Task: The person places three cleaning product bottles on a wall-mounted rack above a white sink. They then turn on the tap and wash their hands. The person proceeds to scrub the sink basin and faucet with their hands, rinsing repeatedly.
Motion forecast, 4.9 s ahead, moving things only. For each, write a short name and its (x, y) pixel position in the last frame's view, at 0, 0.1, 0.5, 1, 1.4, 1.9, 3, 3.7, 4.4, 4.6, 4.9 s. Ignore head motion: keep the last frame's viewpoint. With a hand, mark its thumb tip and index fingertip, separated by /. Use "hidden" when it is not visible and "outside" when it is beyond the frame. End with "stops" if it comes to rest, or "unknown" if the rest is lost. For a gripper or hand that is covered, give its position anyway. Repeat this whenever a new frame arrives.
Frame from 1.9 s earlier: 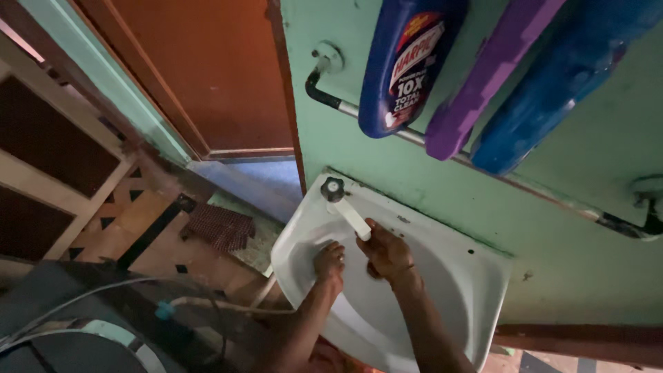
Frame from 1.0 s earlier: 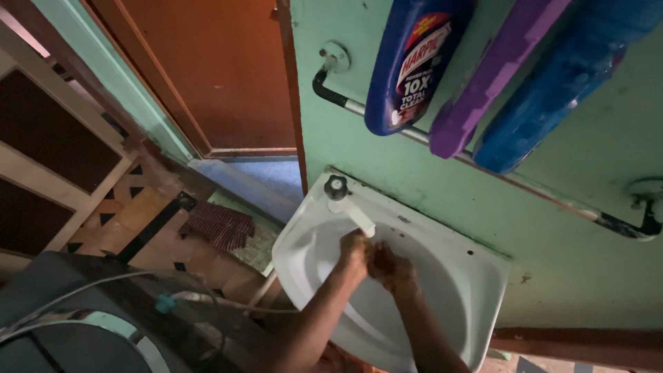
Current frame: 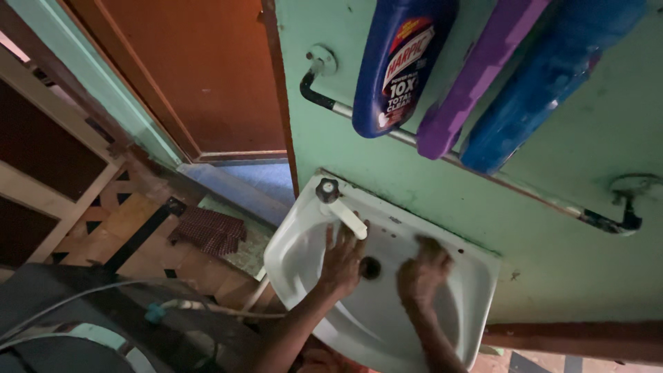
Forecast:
left hand: (360, 258)/(364, 224) (359, 256)/(368, 225) (343, 258)/(351, 225) (356, 258)/(349, 224) (343, 210)/(317, 189) (331, 190)/(336, 182) (377, 326)/(377, 282) (345, 292)/(346, 256) (339, 282)/(339, 251) (348, 300)/(349, 275) (350, 304)/(349, 270)
right hand: (414, 260)/(416, 236) (377, 246)/(380, 226) (369, 263)/(391, 228) (376, 257)/(377, 234) (371, 230)/(358, 224) (366, 233)/(359, 229) (396, 265)/(384, 261) (365, 230)/(352, 225) (358, 243)/(348, 242) (343, 272)/(340, 273) (392, 277)/(386, 271)

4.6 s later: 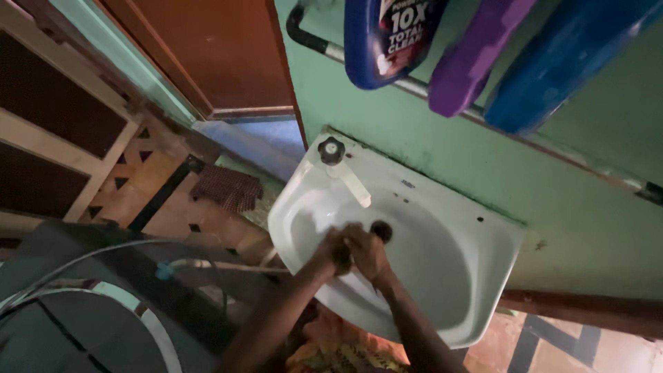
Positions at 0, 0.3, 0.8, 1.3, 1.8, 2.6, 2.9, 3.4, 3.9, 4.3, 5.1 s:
left hand: (357, 265)/(358, 240) (358, 269)/(358, 235) (388, 290)/(384, 254) (390, 299)/(383, 270) (309, 221)/(322, 190) (325, 226)/(331, 197) (309, 235)/(315, 210) (317, 235)/(321, 193) (341, 230)/(351, 189) (399, 227)/(424, 201) (397, 237)/(429, 207)
right hand: (351, 238)/(349, 239) (403, 245)/(398, 238) (398, 233)/(394, 225) (396, 233)/(393, 224) (398, 233)/(394, 225) (393, 237)/(391, 231) (390, 239)/(387, 233) (390, 238)/(388, 233) (394, 240)/(390, 232) (388, 246)/(391, 241) (389, 249)/(393, 247)

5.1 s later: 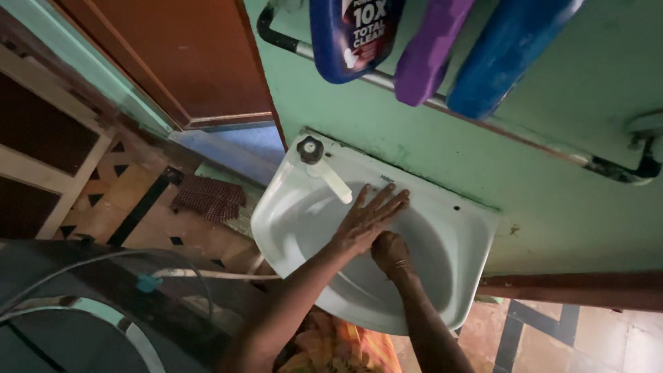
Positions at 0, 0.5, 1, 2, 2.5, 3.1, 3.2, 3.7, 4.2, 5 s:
left hand: (379, 231)/(408, 200) (430, 271)/(462, 240) (404, 288)/(412, 265) (334, 158)/(315, 138) (326, 157)/(319, 142) (327, 151)/(305, 136) (322, 171)/(299, 155) (362, 195)/(361, 190) (321, 232)/(326, 199) (308, 250)/(304, 215)
right hand: (374, 245)/(377, 243) (396, 232)/(417, 225) (379, 246)/(380, 243) (368, 188)/(360, 184) (365, 189)/(363, 180) (364, 188)/(358, 183) (365, 187)/(361, 181) (433, 229)/(438, 210) (407, 224)/(391, 196) (354, 208)/(352, 187)

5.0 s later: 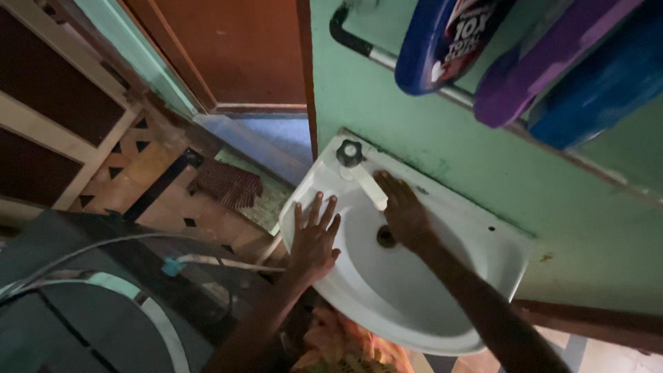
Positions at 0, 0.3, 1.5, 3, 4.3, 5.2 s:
left hand: (339, 252)/(337, 216) (333, 240)/(334, 220) (420, 293)/(419, 254) (406, 299)/(406, 270) (334, 250)/(335, 223) (322, 213)/(337, 176)
right hand: (387, 213)/(387, 191) (420, 220)/(399, 199) (439, 292)/(435, 283) (440, 285)/(433, 276) (408, 269)/(402, 266) (344, 263)/(343, 253)

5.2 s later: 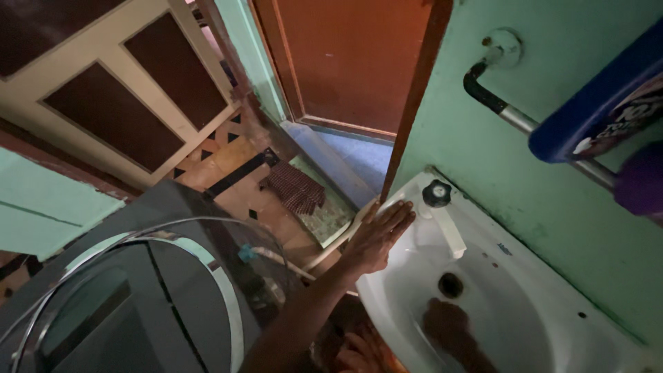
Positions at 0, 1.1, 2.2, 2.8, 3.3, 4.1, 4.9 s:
left hand: (385, 244)/(411, 213) (399, 249)/(412, 214) (399, 246)/(412, 209) (403, 246)/(414, 209) (404, 250)/(410, 210) (404, 261)/(411, 214) (388, 266)/(384, 256)
right hand: (389, 299)/(390, 288) (437, 331)/(446, 314) (416, 320)/(431, 293) (451, 350)/(470, 319) (403, 351)/(408, 313) (410, 353)/(410, 320) outside

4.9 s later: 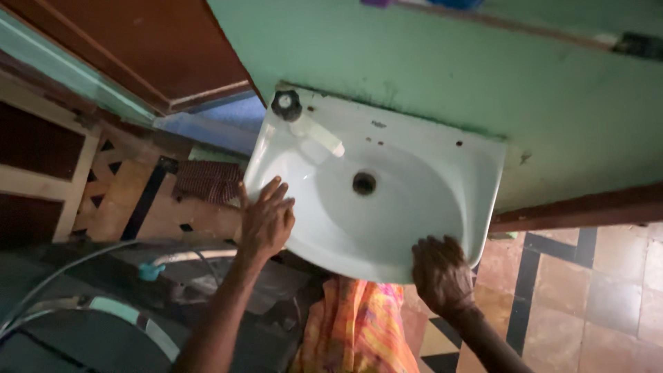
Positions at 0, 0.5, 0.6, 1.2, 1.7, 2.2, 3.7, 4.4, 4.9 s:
left hand: (293, 207)/(288, 201) (310, 225)/(309, 219) (311, 224)/(309, 217) (312, 224)/(307, 221) (312, 228)/(312, 217) (308, 224)/(307, 217) (313, 226)/(313, 212) (308, 222)/(308, 215) (309, 222)/(309, 214)
right hand: (416, 258)/(415, 246) (413, 260)/(443, 229) (417, 248)/(454, 210) (426, 250)/(461, 215) (354, 157)/(368, 132) (404, 183)/(431, 155) (440, 223)/(465, 183) (329, 177)/(330, 142) (337, 156)/(327, 128)

